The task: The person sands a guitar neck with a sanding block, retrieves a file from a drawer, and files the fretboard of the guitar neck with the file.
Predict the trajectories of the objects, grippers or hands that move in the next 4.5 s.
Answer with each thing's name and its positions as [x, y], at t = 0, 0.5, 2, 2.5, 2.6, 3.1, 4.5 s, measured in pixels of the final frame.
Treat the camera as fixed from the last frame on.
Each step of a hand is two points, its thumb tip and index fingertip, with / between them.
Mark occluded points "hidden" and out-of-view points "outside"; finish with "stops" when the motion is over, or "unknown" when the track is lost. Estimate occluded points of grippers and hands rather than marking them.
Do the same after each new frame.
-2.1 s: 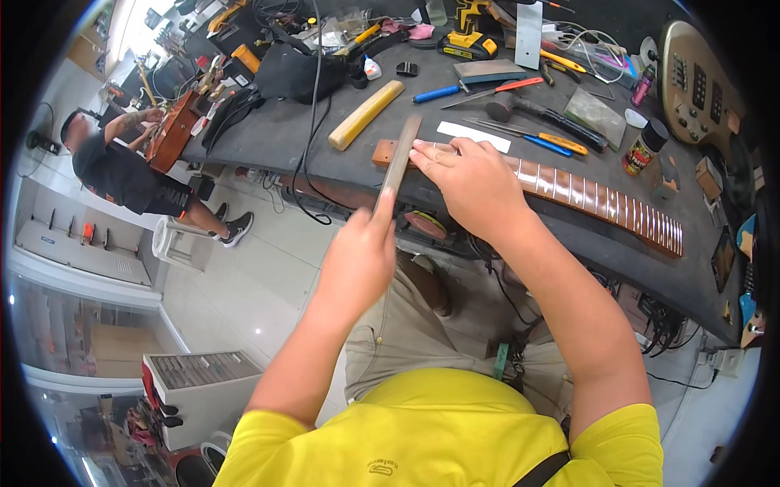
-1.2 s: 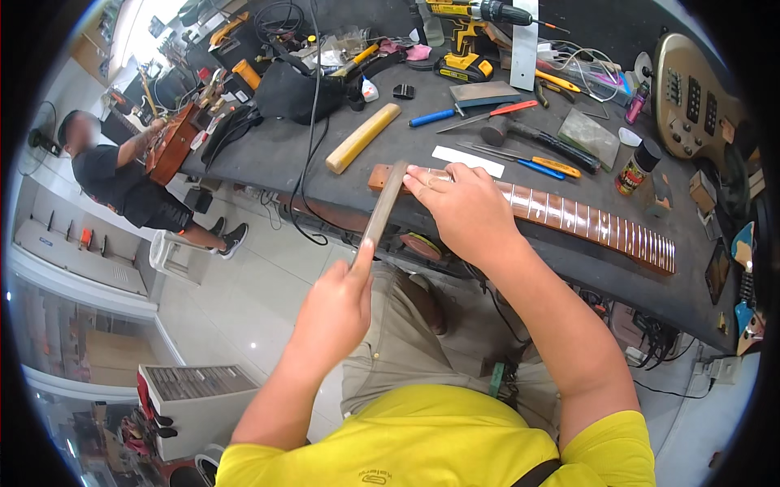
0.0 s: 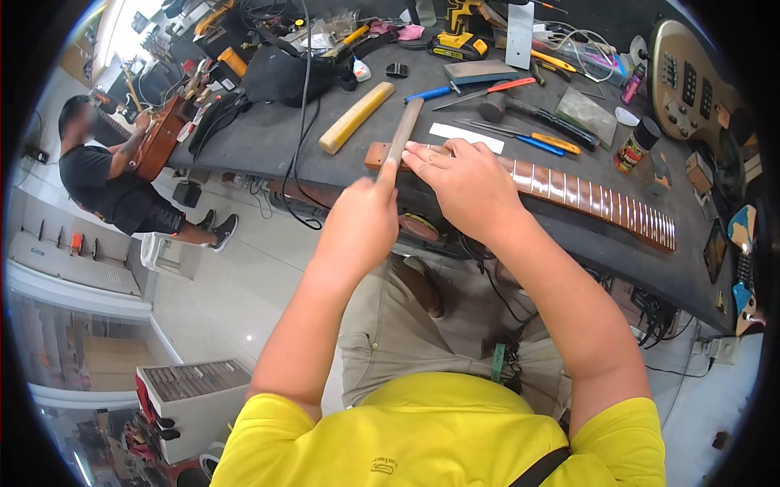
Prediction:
flat metal file with orange handle: [395, 153] [393, 187] [400, 151] [391, 187] [397, 155] [391, 186] [395, 186]
left hand: [386, 202]/[390, 165] [382, 234]/[382, 197] [389, 207]/[393, 167] [381, 235]/[381, 199] [385, 211]/[386, 173] [381, 235]/[383, 202] [383, 233]/[386, 199]

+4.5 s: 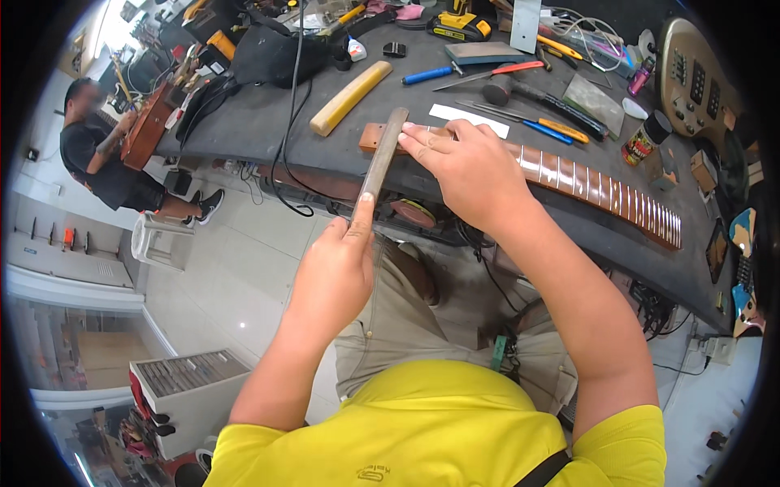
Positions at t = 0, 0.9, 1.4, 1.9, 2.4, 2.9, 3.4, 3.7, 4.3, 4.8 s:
flat metal file with orange handle: [378, 170] [372, 161] [372, 162] [377, 157] [371, 166] [375, 150] [319, 85] [343, 107] [351, 106] [357, 106]
left hand: [366, 222]/[368, 185] [366, 228]/[367, 181] [369, 215]/[367, 170] [369, 224]/[368, 181] [365, 218]/[368, 178] [365, 210]/[368, 170] [321, 134]/[316, 105] [339, 155]/[337, 126] unknown
right hand: [431, 158]/[405, 133] [431, 158]/[404, 131] [426, 161]/[401, 133] [429, 160]/[404, 132] [426, 159]/[402, 133] [427, 159]/[403, 131] [432, 159]/[404, 133] [434, 160]/[409, 131] [445, 166]/[409, 137] [438, 167]/[411, 136]

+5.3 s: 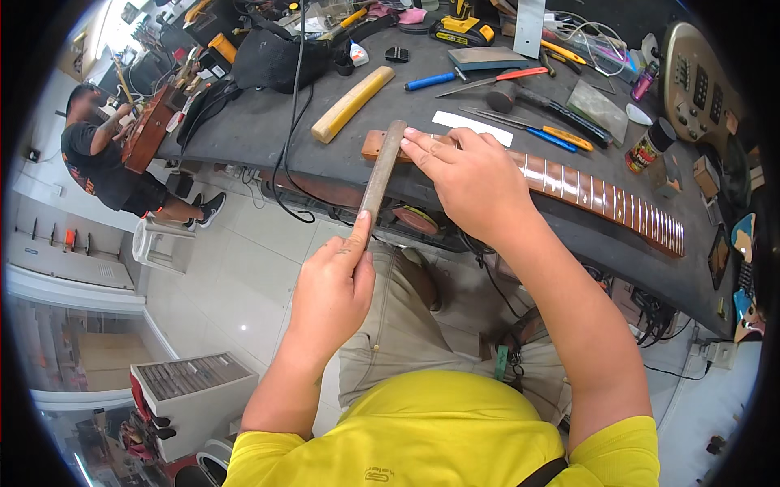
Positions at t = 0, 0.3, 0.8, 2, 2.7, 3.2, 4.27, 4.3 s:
flat metal file with orange handle: [377, 186] [388, 148] [383, 172] [381, 163] [384, 147] [384, 174] [380, 191] [379, 191]
left hand: [360, 252]/[368, 208] [377, 208]/[383, 167] [374, 231]/[377, 187] [375, 224]/[380, 176] [374, 214]/[381, 173] [367, 239]/[374, 193] [376, 249]/[373, 208] [375, 249]/[372, 210]
right hand: [435, 172]/[413, 140] [429, 177]/[409, 139] [431, 177]/[412, 140] [427, 181]/[408, 138] [426, 190]/[406, 136] [434, 174]/[410, 141] stops

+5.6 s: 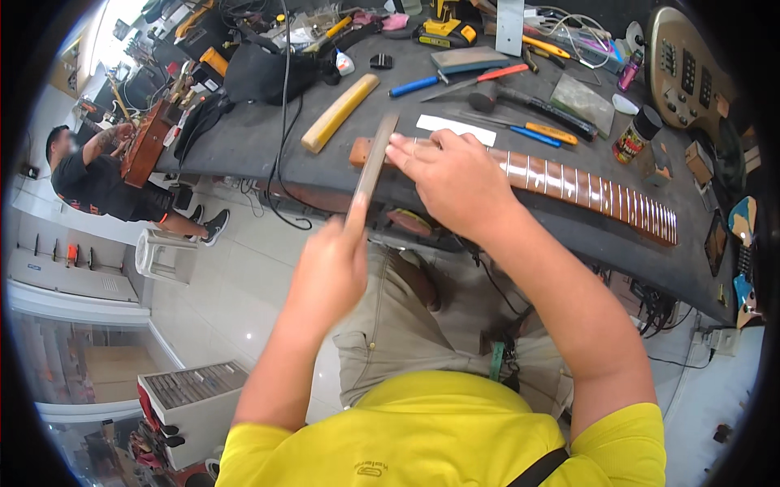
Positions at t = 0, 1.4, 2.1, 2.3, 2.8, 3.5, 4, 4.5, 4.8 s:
flat metal file with orange handle: [367, 180] [370, 170] [369, 166] [368, 153] [370, 168] [375, 159] [369, 177] [374, 150] [374, 141]
left hand: [360, 238]/[360, 197] [358, 228]/[362, 186] [361, 218]/[364, 180] [364, 200]/[370, 162] [361, 225]/[362, 188] [366, 215]/[370, 174] [363, 228]/[368, 194] [368, 210]/[369, 167] [370, 201]/[372, 161]
right hand: [414, 184]/[394, 148] [416, 178]/[396, 148] [415, 182]/[395, 146] [418, 172]/[390, 146] [414, 181]/[395, 146] [419, 169]/[397, 146] stops

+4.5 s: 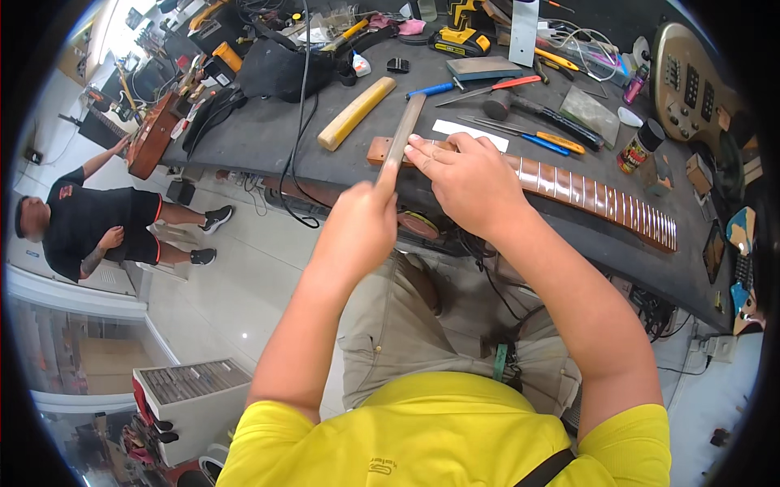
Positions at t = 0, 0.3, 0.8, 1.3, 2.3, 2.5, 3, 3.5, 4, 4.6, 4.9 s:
flat metal file with orange handle: [396, 151] [397, 142] [385, 190] [396, 148] [326, 101] [327, 102] [327, 99] [330, 101] [327, 108] [340, 134] [433, 190]
left hand: [387, 208]/[390, 167] [390, 200]/[394, 162] [385, 229]/[385, 193] [388, 195]/[390, 161] [333, 127]/[321, 98] [331, 129]/[319, 99] [330, 126]/[322, 99] [323, 124]/[325, 98] [307, 123]/[331, 101] [305, 194]/[335, 127] [410, 267]/[411, 213]
right hand: [437, 171]/[417, 149] [434, 173]/[415, 150] [436, 174]/[416, 150] [436, 174]/[415, 147] [461, 185]/[432, 145] [463, 185]/[435, 145] [462, 183]/[435, 145] [450, 179]/[429, 143] [440, 173]/[431, 143] [439, 156]/[430, 121] [456, 199]/[426, 179]

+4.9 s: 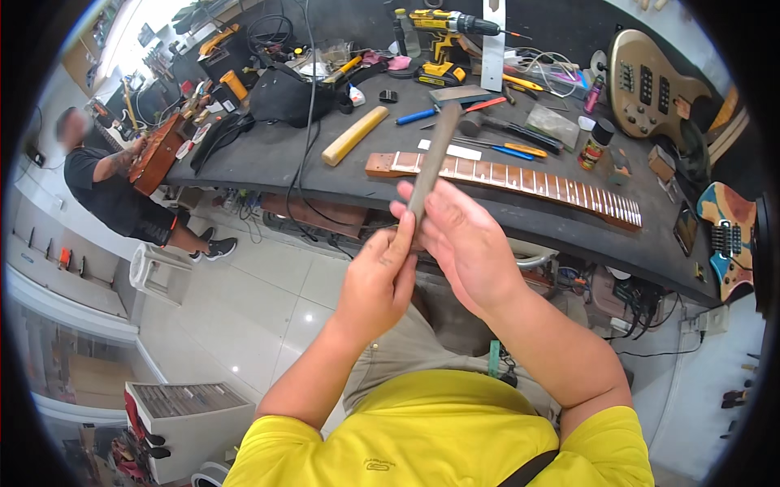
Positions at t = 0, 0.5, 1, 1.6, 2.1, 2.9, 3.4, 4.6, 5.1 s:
flat metal file with orange handle: [424, 185] [463, 231] [384, 198] [388, 186] [384, 212] [389, 192] [394, 162] [387, 193] [394, 164]
left hand: [406, 255]/[407, 203] [432, 300]/[441, 252] [380, 244]/[374, 207] [382, 232]/[381, 197] [380, 254]/[380, 221] [388, 232]/[388, 200] [389, 210]/[389, 178] [384, 221]/[386, 190] [389, 207]/[388, 177]
right hand: [443, 187]/[418, 179] [469, 222]/[459, 222] [417, 189]/[411, 158] [419, 192]/[410, 160] stops

